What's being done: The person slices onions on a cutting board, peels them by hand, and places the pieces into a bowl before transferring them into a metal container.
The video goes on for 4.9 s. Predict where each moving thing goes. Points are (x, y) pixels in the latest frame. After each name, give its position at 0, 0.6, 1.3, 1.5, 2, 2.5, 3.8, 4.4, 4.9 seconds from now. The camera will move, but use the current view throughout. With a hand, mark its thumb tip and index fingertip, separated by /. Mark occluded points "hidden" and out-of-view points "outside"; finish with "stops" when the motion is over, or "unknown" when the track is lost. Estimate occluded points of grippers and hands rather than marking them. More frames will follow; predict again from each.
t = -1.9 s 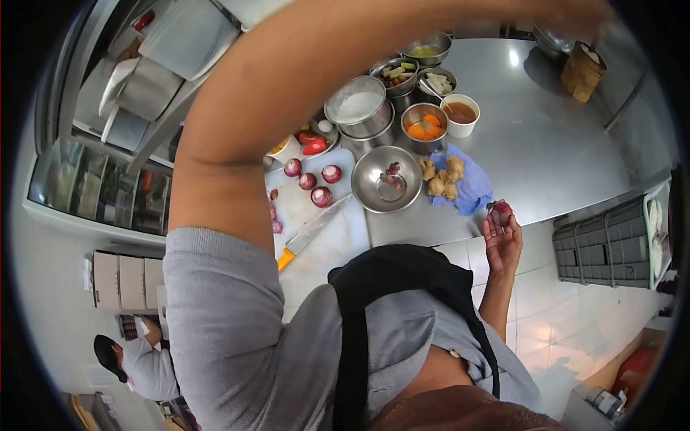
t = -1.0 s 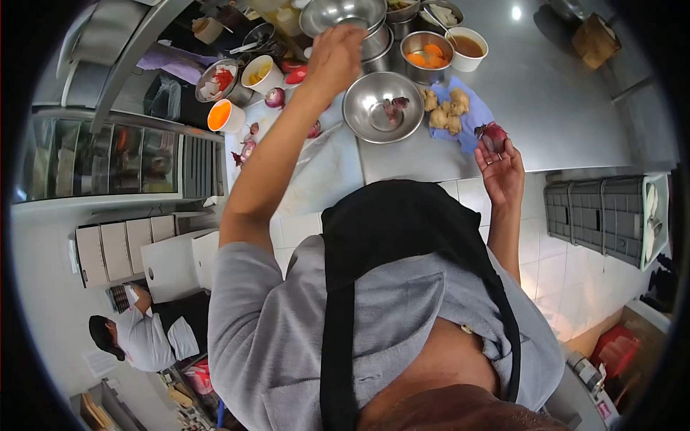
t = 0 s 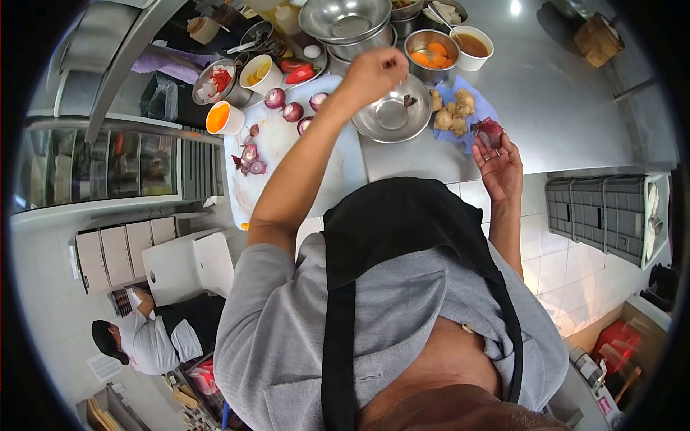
red onion: (489, 134) (489, 134) (522, 170) (521, 185) (521, 157) (477, 107) (364, 27) (349, 19) (347, 21)
steel bowl with onion peels: (391, 109) (391, 109) (391, 109) (391, 109) (391, 104) (363, 13) (357, 48) stops
left hand: (404, 71)/(405, 71) (359, 40)/(353, 31) unknown
right hand: (506, 137)/(491, 130) (505, 140)/(493, 134) (535, 180)/(526, 170) (535, 194)/(527, 182) (538, 164)/(526, 152) (500, 110)/(481, 100) (380, 20)/(370, 14) (370, 9)/(359, 16) (361, 18)/(364, 28)

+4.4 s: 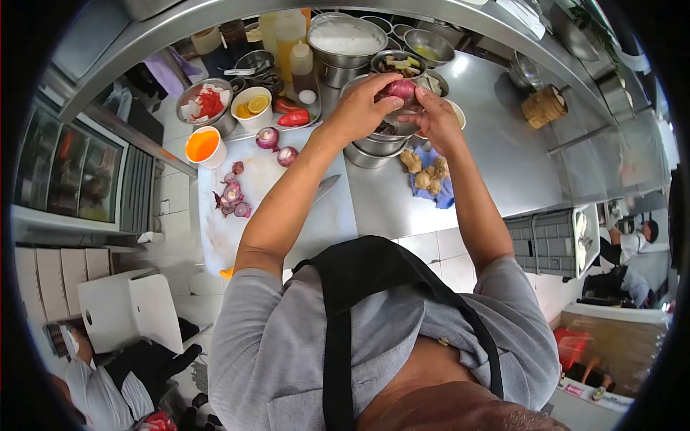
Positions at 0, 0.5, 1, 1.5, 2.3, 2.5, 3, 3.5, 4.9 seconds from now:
red onion: (402, 91) (399, 92) (396, 98) (394, 95) (388, 87) (390, 90) (392, 81) (393, 89) (384, 75)
left hand: (402, 103)/(401, 76) (394, 104)/(401, 80) (388, 105)/(399, 85) (385, 101)/(393, 81) (386, 95)/(390, 71) (392, 100)/(396, 74) (388, 88)/(386, 68) (388, 101)/(394, 72) (382, 77)/(385, 67)
right hand: (421, 88)/(403, 88) (413, 94)/(403, 99) (405, 96)/(396, 106) (404, 95)/(397, 101) (403, 84)/(395, 76) (404, 86)/(393, 78) (415, 82)/(407, 79) (404, 87)/(395, 79) (413, 86)/(404, 80)

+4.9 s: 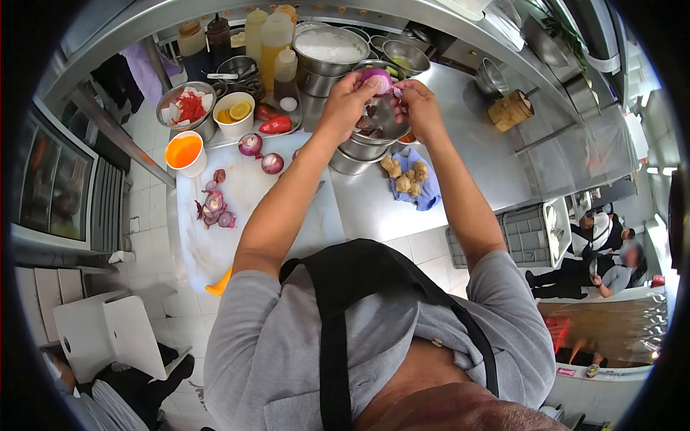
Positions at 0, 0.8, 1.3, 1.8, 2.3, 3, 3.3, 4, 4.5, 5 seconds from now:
red onion: (376, 81) (352, 71) (352, 73) (364, 120) (335, 185) (347, 193) (346, 193) (374, 180) (390, 216) (390, 216)
red onion: (298, 155) (298, 155) (298, 155) (298, 155) (298, 155) (298, 155) (298, 155) (298, 155) (298, 155) (290, 173)
steel mixing bowl: hidden hidden hidden (567, 52) (550, 46) (551, 45) (562, 60) (402, 203) (383, 204) (383, 204)
left hand: (378, 82)/(378, 73) (360, 67)/(357, 59) (337, 60)/(358, 65) (352, 105)/(370, 104) (325, 175)/(336, 171) (341, 184)/(350, 182) (342, 185)/(347, 182) (383, 189)/(373, 165) (342, 191)/(316, 178) (310, 173)/(276, 154)
right hand: (402, 91)/(393, 87) (404, 99)/(395, 94) (383, 113)/(380, 93) (562, 70)/(565, 58) (557, 42)/(553, 43) (565, 39)/(564, 38) (584, 54)/(591, 49) (432, 226)/(433, 217) (421, 226)/(417, 216) (418, 199)/(415, 186)

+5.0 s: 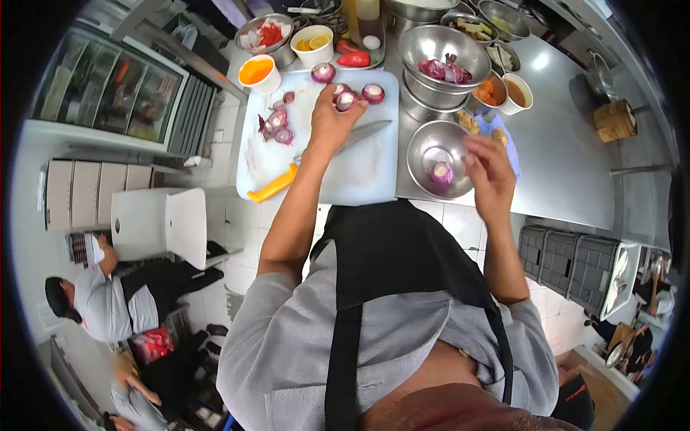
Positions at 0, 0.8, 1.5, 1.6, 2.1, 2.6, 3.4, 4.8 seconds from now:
red onion: (345, 100) (436, 38) (440, 40) (441, 40) (438, 38) (428, 27) (394, 7) (422, 26)
left hand: (367, 105)/(338, 82) (438, 50)/(430, 25) (438, 53)/(451, 24) (438, 53)/(454, 27) (438, 48)/(440, 25) (432, 28)/(425, 15) (411, 9)/outside (431, 37)/(426, 11)
right hand: (469, 157)/(468, 140) (465, 45)/(459, 29) (456, 40)/(448, 36) (456, 41)/(448, 38) (465, 40)/(454, 36) (470, 39)/(459, 34) (475, 47)/(463, 35) (453, 28)/(448, 29)

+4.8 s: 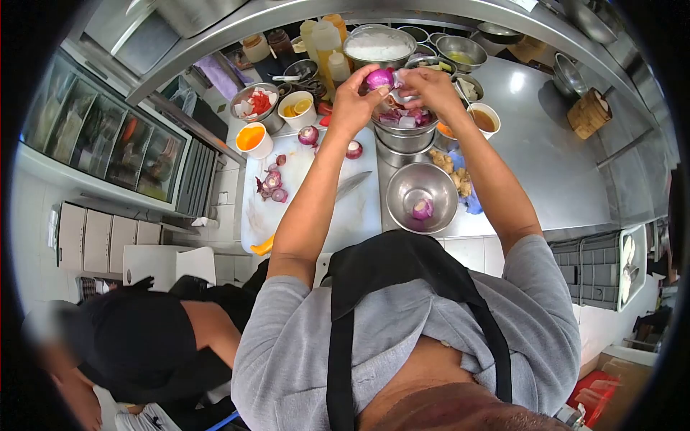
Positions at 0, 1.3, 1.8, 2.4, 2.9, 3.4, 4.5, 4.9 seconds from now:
red onion: (379, 81) (411, 194) stops
red onion: (353, 150) (353, 150) (368, 123) (392, 83) (399, 82) (402, 83) (407, 94) (393, 89)
left hand: (385, 91)/(378, 67) (391, 167)/(382, 158) (357, 152)/(350, 145) (387, 101)/(373, 71) (394, 98)/(388, 72) (398, 99)/(390, 70) (398, 108)/(403, 81) (390, 98)/(384, 76)
right hand: (402, 77)/(400, 79) (419, 93)/(417, 83) (367, 115)/(362, 110) (389, 77)/(380, 76) (408, 77)/(393, 68) (410, 81)/(394, 70) (406, 93)/(394, 92) (413, 88)/(399, 82)

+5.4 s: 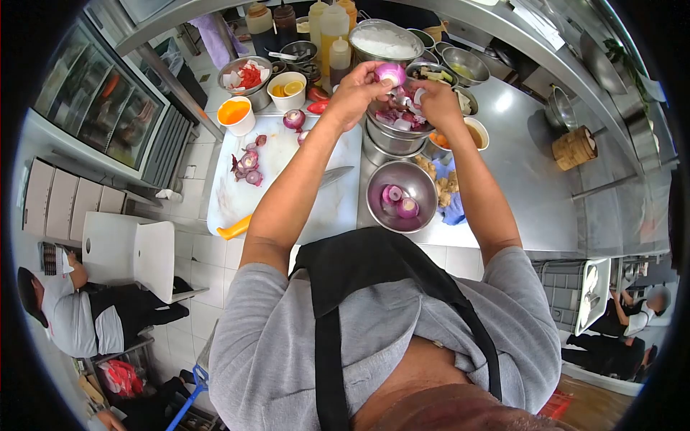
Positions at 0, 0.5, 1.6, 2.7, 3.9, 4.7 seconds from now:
red onion: (390, 75) (388, 83) (398, 95) (392, 93) (394, 81) (394, 87)
left hand: (388, 80)/(386, 65) (392, 95)/(394, 70) (386, 101)/(405, 80) (388, 103)/(399, 79) (394, 74)/(394, 77) (396, 83)/(395, 81)
right hand: (422, 97)/(412, 87) (409, 80)/(401, 74) (409, 92)/(410, 94) (410, 86)/(407, 90) (406, 88)/(409, 76) (412, 89)/(415, 82)

